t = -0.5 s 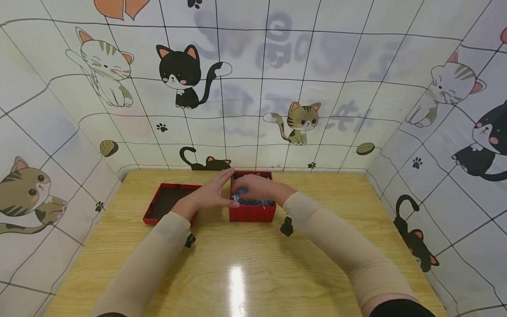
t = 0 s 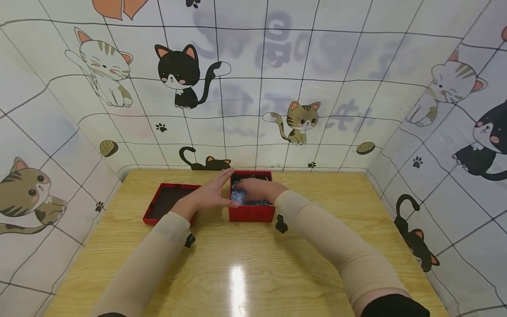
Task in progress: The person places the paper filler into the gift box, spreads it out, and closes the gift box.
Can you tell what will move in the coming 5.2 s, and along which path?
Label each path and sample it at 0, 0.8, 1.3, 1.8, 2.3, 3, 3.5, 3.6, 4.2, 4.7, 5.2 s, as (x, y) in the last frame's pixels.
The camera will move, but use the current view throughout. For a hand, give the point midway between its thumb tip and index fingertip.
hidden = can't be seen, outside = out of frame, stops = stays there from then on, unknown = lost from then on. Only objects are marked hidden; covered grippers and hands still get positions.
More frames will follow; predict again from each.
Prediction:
right hand: (240, 196) (256, 199) (247, 194) (247, 190) (253, 198) (249, 193) (236, 192) (236, 190) (239, 193) (249, 194) (246, 196)

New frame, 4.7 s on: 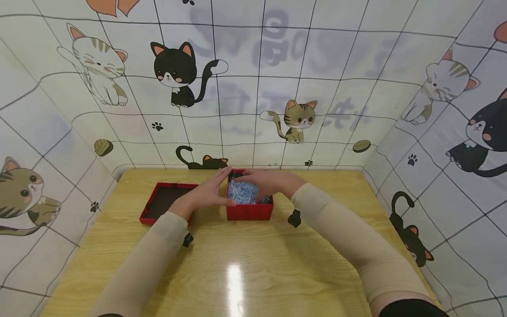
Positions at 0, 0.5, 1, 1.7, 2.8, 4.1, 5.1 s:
left hand: (238, 185) (237, 185) (238, 185) (237, 185) (237, 185) (237, 185) (212, 180)
right hand: (247, 193) (244, 195) (245, 191) (239, 197) (244, 195) (238, 192) (224, 180)

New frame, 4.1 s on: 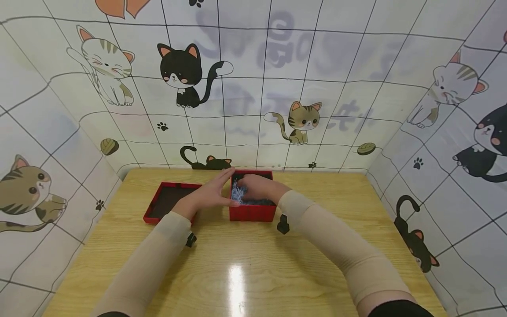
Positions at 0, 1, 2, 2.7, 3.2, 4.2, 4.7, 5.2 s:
light blue shredded paper filler: (241, 196) (263, 193) stops
red gift box lid with bow: (172, 202) (172, 202) (172, 202) (175, 203) (175, 203) (177, 184) (185, 178) (199, 178)
left hand: (240, 186) (215, 181) (162, 190) (161, 205) (162, 206) (161, 187) (169, 181) (182, 182)
right hand: (241, 193) (227, 181) (195, 201) (188, 206) (192, 206) (196, 185) (205, 179) (220, 179)

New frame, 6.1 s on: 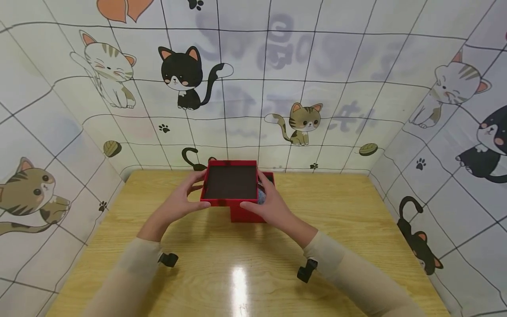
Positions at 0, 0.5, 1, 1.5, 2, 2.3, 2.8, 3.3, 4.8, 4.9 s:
red gift box lid with bow: (231, 183) (243, 184) (251, 186) (253, 187) (253, 189) (254, 190) (257, 192) (257, 194) (261, 179) (261, 178)
left hand: (213, 187) (224, 188) (233, 188) (233, 189) (234, 194) (233, 194) (234, 195) (234, 191) (236, 184) (236, 183)
right hand: (252, 184) (265, 188) (273, 191) (276, 195) (280, 196) (281, 195) (285, 193) (286, 191) (286, 183) (287, 183)

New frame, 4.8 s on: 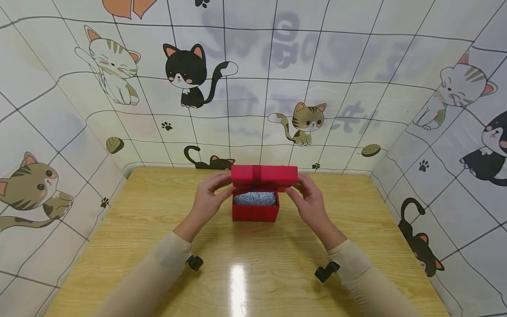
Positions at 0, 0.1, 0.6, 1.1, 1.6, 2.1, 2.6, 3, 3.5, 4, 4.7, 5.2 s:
red gift box lid with bow: (264, 178) (263, 177) (261, 180) (261, 184) (261, 186) (259, 187) (258, 184) (257, 184) (256, 186) (256, 185) (255, 191) (255, 191)
right hand: (289, 183) (289, 182) (292, 177) (291, 178) (285, 187) (282, 190) (279, 187) (277, 186) (276, 188) (275, 187) (272, 191) (272, 193)

